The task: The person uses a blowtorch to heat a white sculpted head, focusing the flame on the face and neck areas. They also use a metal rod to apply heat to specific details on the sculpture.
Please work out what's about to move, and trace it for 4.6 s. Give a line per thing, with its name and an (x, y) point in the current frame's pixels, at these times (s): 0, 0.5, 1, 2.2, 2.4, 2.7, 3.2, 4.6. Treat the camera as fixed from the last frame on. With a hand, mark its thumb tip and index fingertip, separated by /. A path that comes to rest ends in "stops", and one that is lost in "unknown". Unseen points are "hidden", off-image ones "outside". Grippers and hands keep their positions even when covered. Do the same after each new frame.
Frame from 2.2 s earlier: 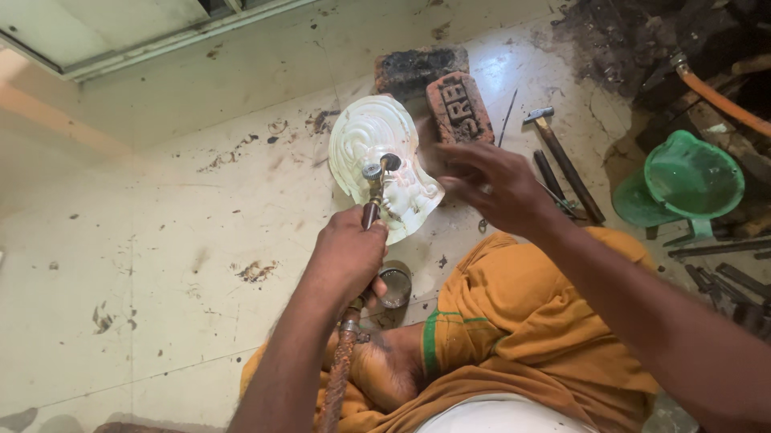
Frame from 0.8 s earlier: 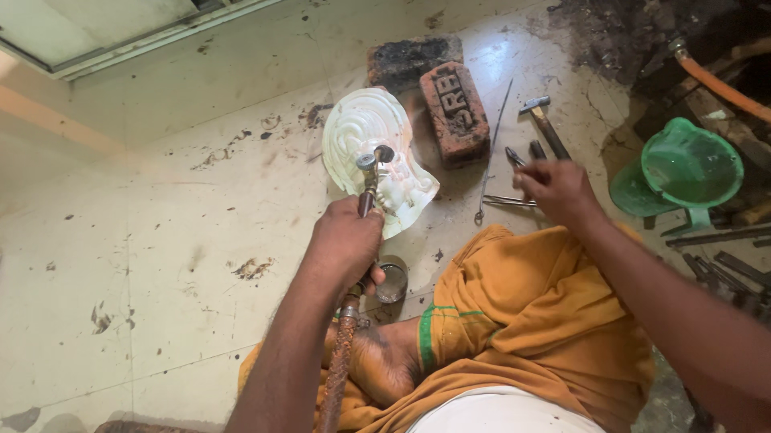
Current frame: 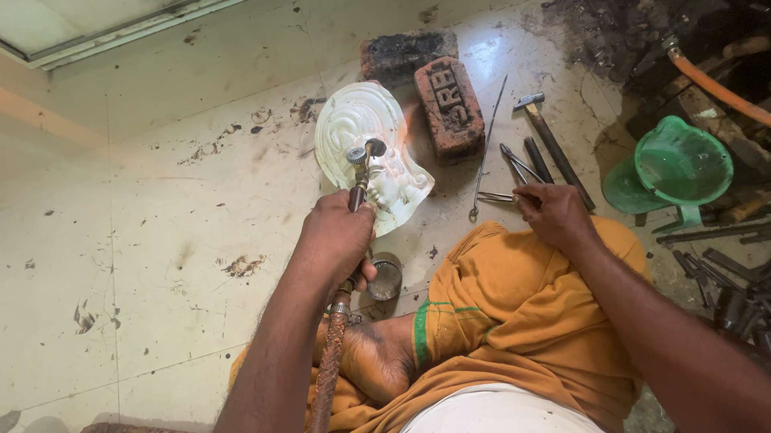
brass gas blowtorch with brown handle: (361, 180) (360, 180) (361, 180) (361, 179) (360, 179) (358, 180) (308, 225) (307, 243)
left hand: (369, 204)/(369, 227) (369, 204)/(368, 226) (368, 205)/(370, 224) (369, 204)/(370, 221) (369, 203)/(371, 221) (366, 206)/(367, 223) (305, 260)/(318, 271) (303, 288)/(317, 284)

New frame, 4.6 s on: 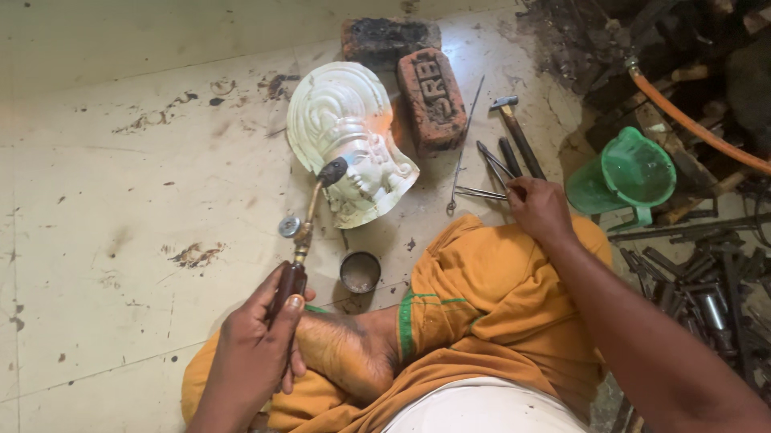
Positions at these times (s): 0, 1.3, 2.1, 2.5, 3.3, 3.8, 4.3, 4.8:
brass gas blowtorch with brown handle: (302, 243) (324, 243) (321, 242) (318, 242) (315, 239) (317, 234) (349, 235) (361, 263)
silvery-white sculpted head: (348, 142) (348, 142) (348, 142) (348, 142) (353, 143) (371, 124) (380, 119) (378, 114)
long metal tweezers: (495, 164) (513, 146) (449, 227) (425, 226) (414, 225) (471, 151) (490, 147) (544, 164)
left hand: (302, 295)/(312, 287) (325, 296)/(316, 266) (327, 294)/(310, 265) (324, 295)/(310, 263) (321, 294)/(312, 267) (318, 292)/(320, 265) (351, 288)/(343, 253) (356, 323)/(353, 278)
right hand: (508, 192)/(511, 181) (510, 166)/(509, 163) (461, 234)/(462, 224) (445, 234)/(443, 226) (426, 243)/(430, 242) (496, 163)/(484, 153) (508, 159)/(517, 158) (557, 180)/(570, 192)

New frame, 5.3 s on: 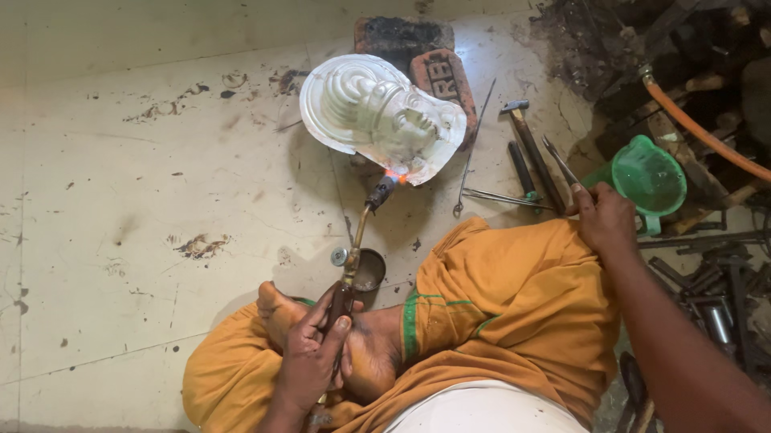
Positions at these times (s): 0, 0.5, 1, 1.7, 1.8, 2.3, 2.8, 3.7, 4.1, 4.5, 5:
long metal tweezers: (565, 167) (577, 165) stops
left hand: (347, 318)/(346, 284) (351, 318)/(358, 294) (349, 316)/(355, 289) (352, 316)/(361, 294) (352, 315)/(363, 297) (352, 315)/(364, 300) (353, 316)/(365, 300) (351, 317)/(360, 292) (351, 317)/(359, 292) (350, 318)/(356, 287) (351, 319)/(354, 287)
right hand: (576, 185)/(586, 200) (586, 183)/(593, 197) (592, 182)/(596, 198) stops

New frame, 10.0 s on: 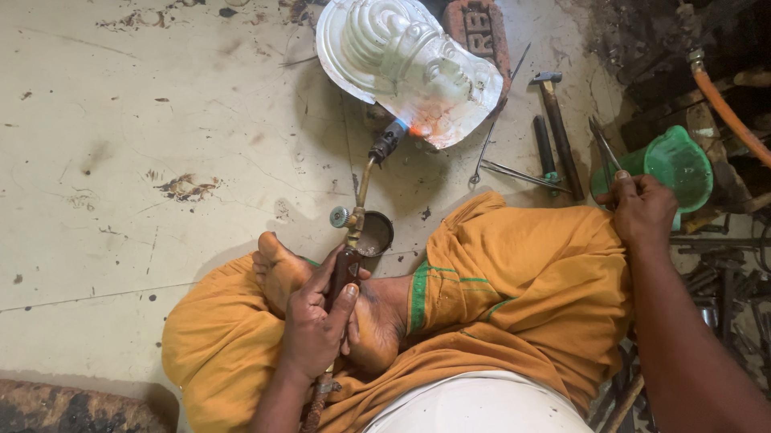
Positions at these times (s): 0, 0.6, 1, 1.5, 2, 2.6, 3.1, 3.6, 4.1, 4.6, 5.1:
brass gas blowtorch with brown handle: (354, 227) (357, 228) (350, 225) (363, 223) (350, 223) (376, 235) (347, 223) (351, 223) (368, 214) (410, 232) (396, 226)
long metal tweezers: (608, 152) (609, 153) (610, 153) (608, 152) (607, 151) (604, 153) (602, 153) (603, 153) (588, 152) stops
left hand: (354, 286)/(347, 244) (357, 290)/(350, 246) (355, 284)/(344, 242) (362, 282)/(353, 237) (354, 283)/(343, 242) (363, 292)/(362, 254) (354, 282)/(342, 245) (356, 282)/(346, 248) (370, 281)/(351, 241) (408, 298)/(392, 254) (399, 291)/(375, 250)
right hand: (620, 172)/(614, 188) (621, 172)/(615, 190) (621, 173)/(614, 190) (621, 173)/(614, 189) (619, 172)/(612, 186) (617, 172)/(610, 186) (614, 173)/(607, 188) (615, 173)/(607, 186) (598, 173)/(590, 191) (598, 174)/(586, 192) (595, 177)/(582, 194)

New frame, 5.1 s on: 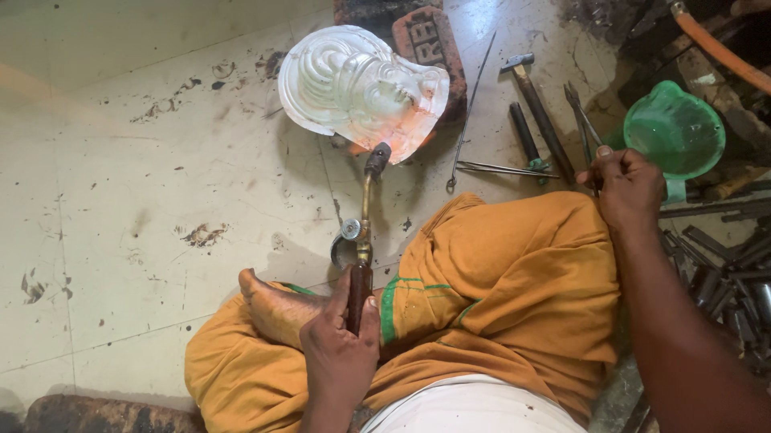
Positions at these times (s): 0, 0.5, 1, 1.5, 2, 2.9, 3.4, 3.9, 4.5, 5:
brass gas blowtorch with brown handle: (364, 242) (321, 221) (289, 202) (286, 190) (332, 195) (320, 181) (320, 189) (310, 189) (296, 178) (303, 166)
silvery-white sculpted head: (364, 90) (364, 90) (364, 90) (364, 90) (364, 90) (364, 90) (354, 87) (348, 96) (357, 100) (357, 100)
long metal tweezers: (588, 126) (585, 124) (584, 126) (577, 127) (574, 130) (528, 139) (465, 129) (432, 173) (457, 171) (490, 159)
left hand: (370, 301)/(349, 266) (335, 274)/(316, 248) (301, 253)/(287, 225) (296, 241)/(285, 211) (336, 252)/(326, 220) (328, 238)/(315, 205) (328, 247)/(312, 212) (316, 252)/(306, 220) (293, 238)/(289, 204) (301, 225)/(297, 199)
right hand: (602, 148)/(593, 169) (599, 147)/(592, 169) (598, 148)/(590, 170) (592, 151)/(585, 171) (589, 152)/(583, 173) (546, 157)/(551, 165) (487, 139)/(492, 155) (444, 196)/(456, 205) (481, 185)/(494, 187) (510, 178)/(524, 179)

